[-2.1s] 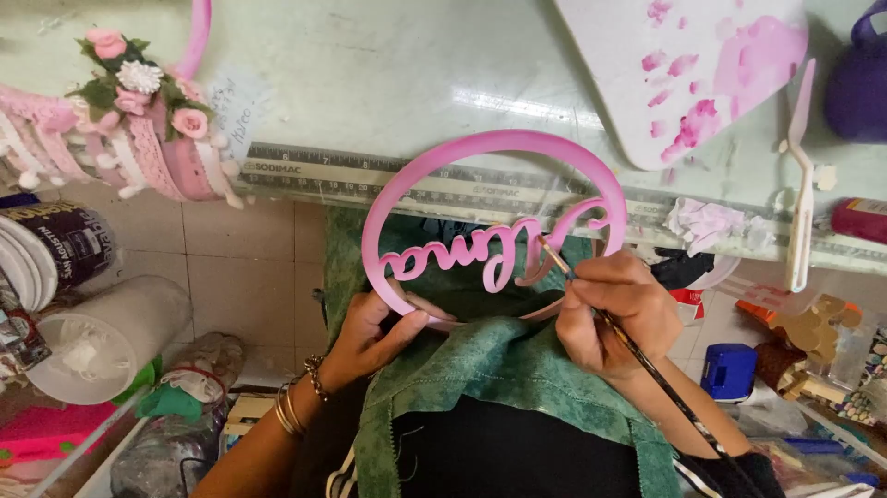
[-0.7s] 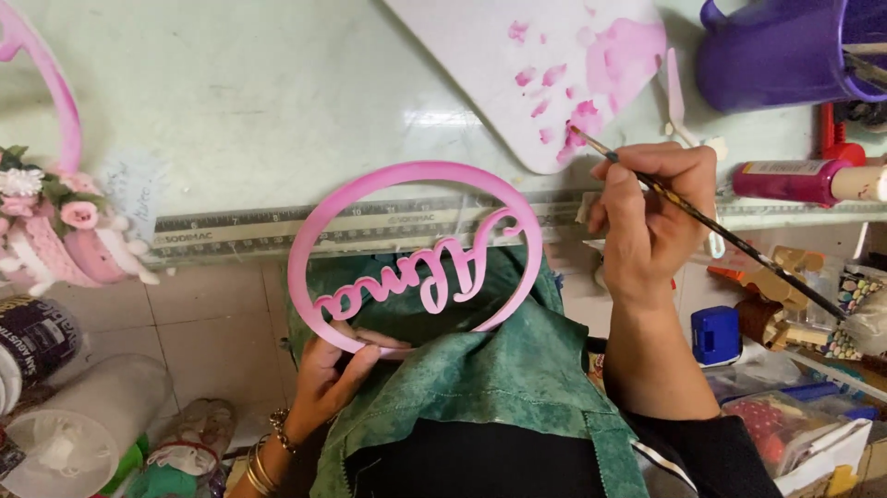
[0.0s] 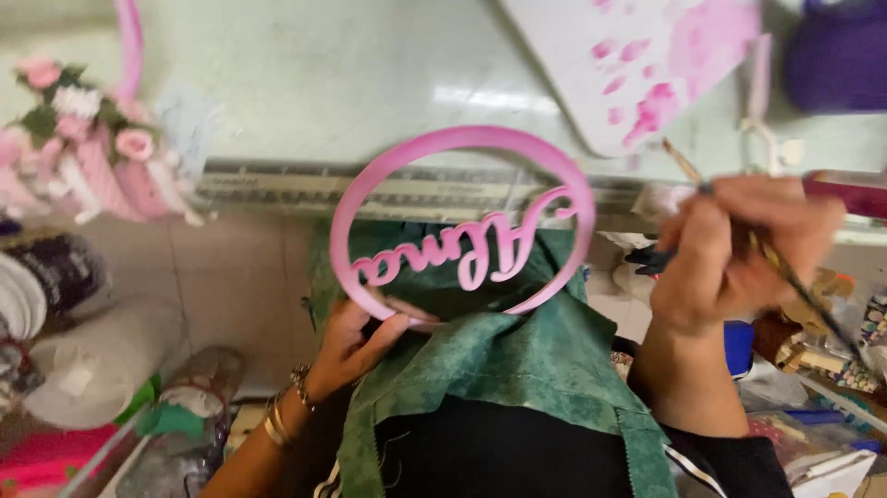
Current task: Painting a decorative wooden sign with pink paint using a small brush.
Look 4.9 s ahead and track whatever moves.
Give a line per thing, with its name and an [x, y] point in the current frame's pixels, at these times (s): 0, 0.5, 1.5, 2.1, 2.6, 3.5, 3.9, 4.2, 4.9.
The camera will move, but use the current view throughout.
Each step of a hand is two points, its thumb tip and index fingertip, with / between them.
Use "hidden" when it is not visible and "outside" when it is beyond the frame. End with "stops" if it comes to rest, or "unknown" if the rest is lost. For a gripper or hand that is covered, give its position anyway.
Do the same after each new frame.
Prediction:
small black-handled paintbrush: [776, 260] [618, 351] [614, 358] [613, 352] [599, 354] [586, 355] [577, 352] [580, 356] [587, 353]
left hand: [409, 319]/[433, 314] [402, 317]/[422, 315] [399, 316]/[421, 317] [402, 318]/[420, 315] [400, 315]/[416, 313] [401, 316]/[411, 319] stops
right hand: [729, 195]/[729, 215] [535, 280]/[536, 281] [533, 285]/[536, 294] [531, 281]/[541, 289] [519, 285]/[523, 286] [510, 291]/[512, 289] [505, 290]/[508, 287] [505, 287]/[507, 286] [513, 291]/[515, 290]

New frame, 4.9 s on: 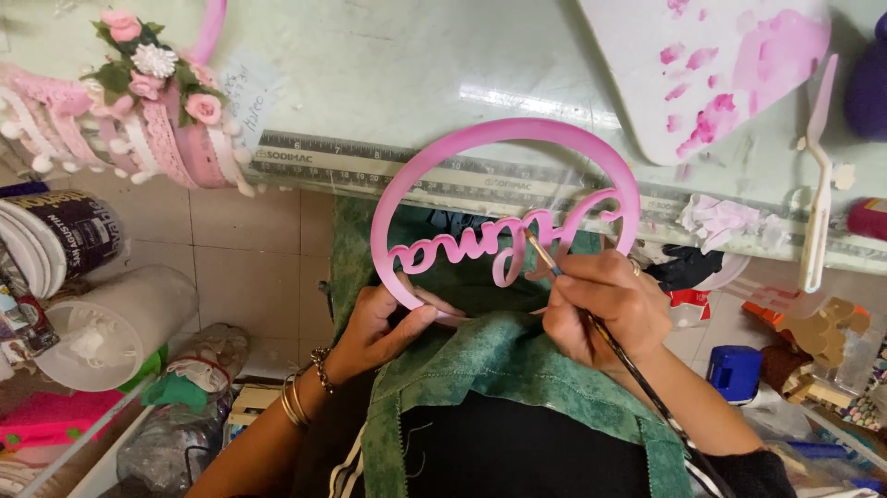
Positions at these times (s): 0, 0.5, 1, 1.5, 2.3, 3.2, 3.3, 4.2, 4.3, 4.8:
small black-handled paintbrush: [628, 360] [633, 361] [615, 358] [608, 364] [633, 364] [863, 243] [862, 242] [846, 276] [847, 277] [654, 358]
right hand: [554, 291]/[557, 290] [544, 279]/[547, 279] [537, 284]/[538, 278] [529, 293]/[533, 286] [555, 288]/[562, 279] [784, 168]/[786, 171] [783, 165]/[785, 168] [747, 195]/[755, 199] [745, 196]/[754, 199] [579, 293]/[587, 296]

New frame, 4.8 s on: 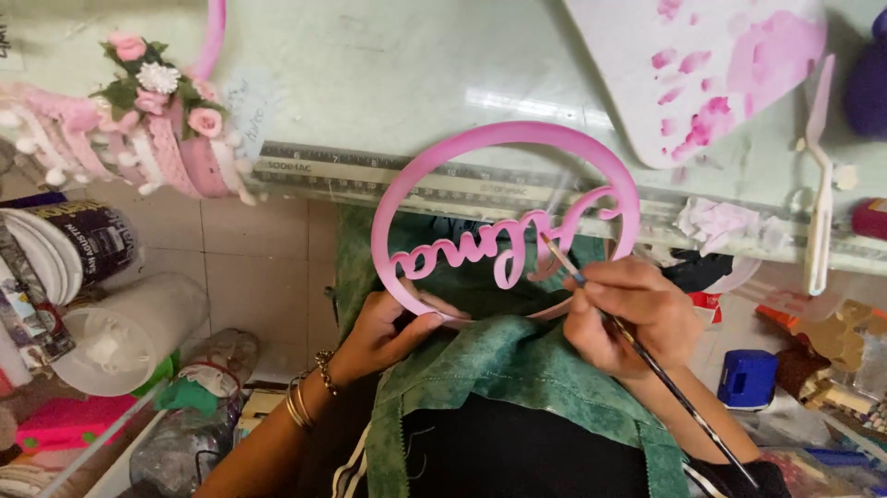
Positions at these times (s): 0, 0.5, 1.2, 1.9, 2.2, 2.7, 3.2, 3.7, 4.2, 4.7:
small black-handled paintbrush: [650, 361] [643, 352] [639, 356] [636, 366] [634, 365] [623, 359] [623, 359] [601, 368] [587, 359] [588, 367]
left hand: [442, 318]/[455, 313] [439, 316]/[437, 318] [440, 317]/[442, 316] [442, 317]/[440, 320] [441, 316]/[448, 316] [439, 316]/[443, 317] [440, 319]/[444, 317] [439, 318]/[445, 314] [439, 318]/[442, 317] [437, 319]/[450, 308]
right hand: [575, 296]/[582, 299] [551, 273]/[565, 272] [555, 274]/[566, 276] [568, 283]/[576, 286] [565, 279]/[572, 286] [554, 282]/[556, 280] [555, 284]/[553, 286] [533, 293]/[536, 293] [528, 293]/[532, 296] [522, 292]/[525, 294]

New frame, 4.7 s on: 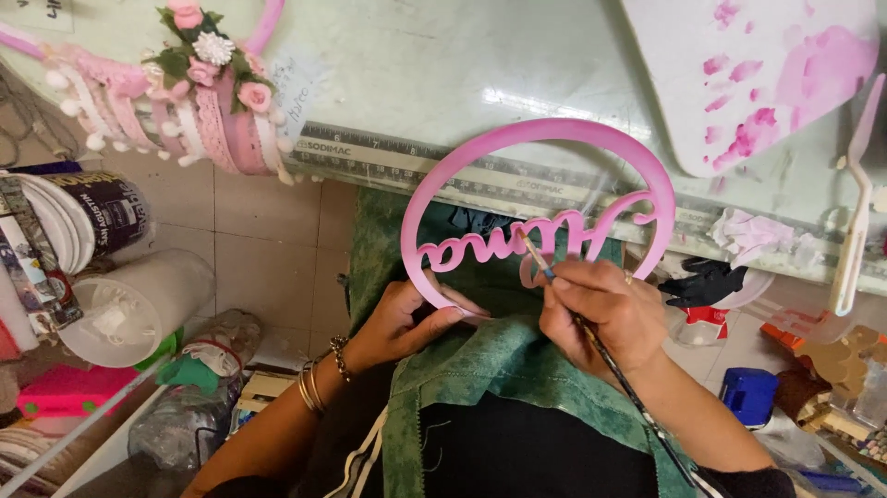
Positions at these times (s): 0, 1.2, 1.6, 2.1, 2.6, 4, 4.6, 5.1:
small black-handled paintbrush: [615, 371] [606, 370] [609, 369] [581, 365] [600, 368] [591, 371] [876, 283] [853, 277]
right hand: [552, 291]/[554, 293] [548, 290]/[553, 291] [550, 289]/[560, 288] [523, 295]/[525, 289] [522, 293]/[527, 283] [521, 292]/[528, 289] [822, 193]/[822, 205] [792, 184]/[806, 192]

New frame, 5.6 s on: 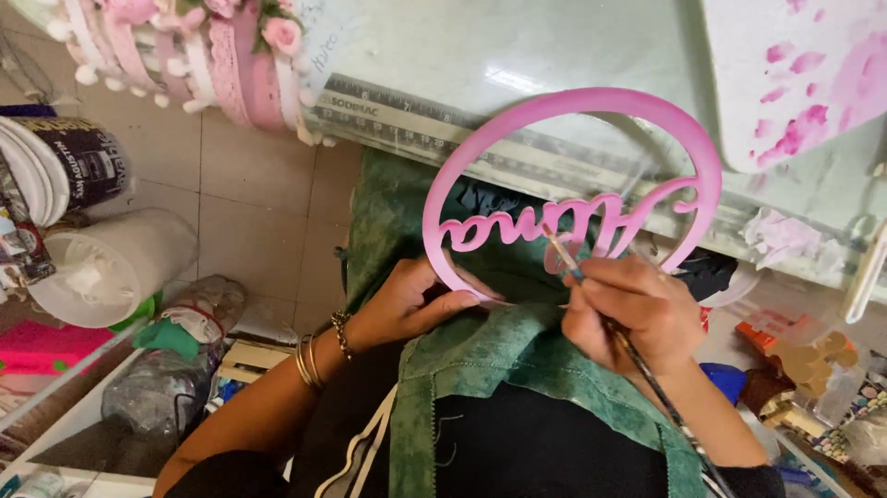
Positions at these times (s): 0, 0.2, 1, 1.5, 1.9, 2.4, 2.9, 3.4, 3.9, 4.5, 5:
small black-handled paintbrush: [640, 365] [626, 358] [621, 365] [617, 365] [608, 359] [615, 358] [623, 360] [624, 361] [622, 361] [606, 365] [603, 368]
right hand: [575, 294]/[577, 297] [563, 286]/[566, 279] [557, 286]/[560, 281] [553, 289]/[561, 281] [545, 290]/[551, 284] [555, 288]/[562, 285] [566, 280]/[574, 281] [571, 278]/[578, 283] [566, 282]/[575, 285] [550, 290]/[553, 287] [541, 286]/[550, 280]

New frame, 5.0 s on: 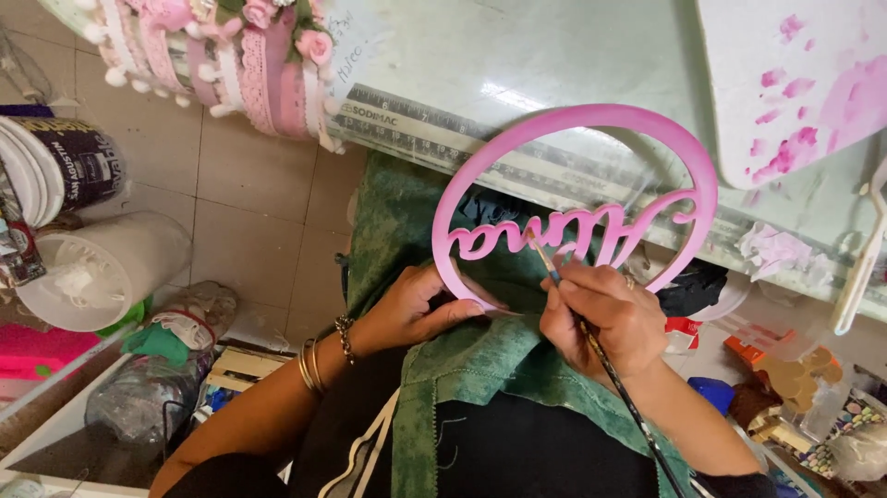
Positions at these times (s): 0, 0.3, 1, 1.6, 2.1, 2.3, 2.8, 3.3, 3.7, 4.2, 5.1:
pink round wooden Alma sign: [575, 214] [574, 214] [573, 215] [574, 214] [574, 215] [574, 216] [575, 214] [574, 215] [575, 214] [577, 217] [543, 218]
small black-handled paintbrush: [610, 371] [615, 371] [609, 368] [596, 372] [582, 366] [579, 365] [582, 363] [578, 369] [572, 371] [571, 373] [830, 341]
right hand: [549, 291]/[558, 285] [554, 291]/[565, 288] [558, 296]/[560, 294] [546, 302]/[550, 305] [532, 294]/[537, 289] [527, 296]/[534, 291] [523, 295]/[527, 288] [515, 298]/[515, 287] [514, 299]/[518, 291] [509, 297]/[515, 290] [788, 246]/[796, 253]

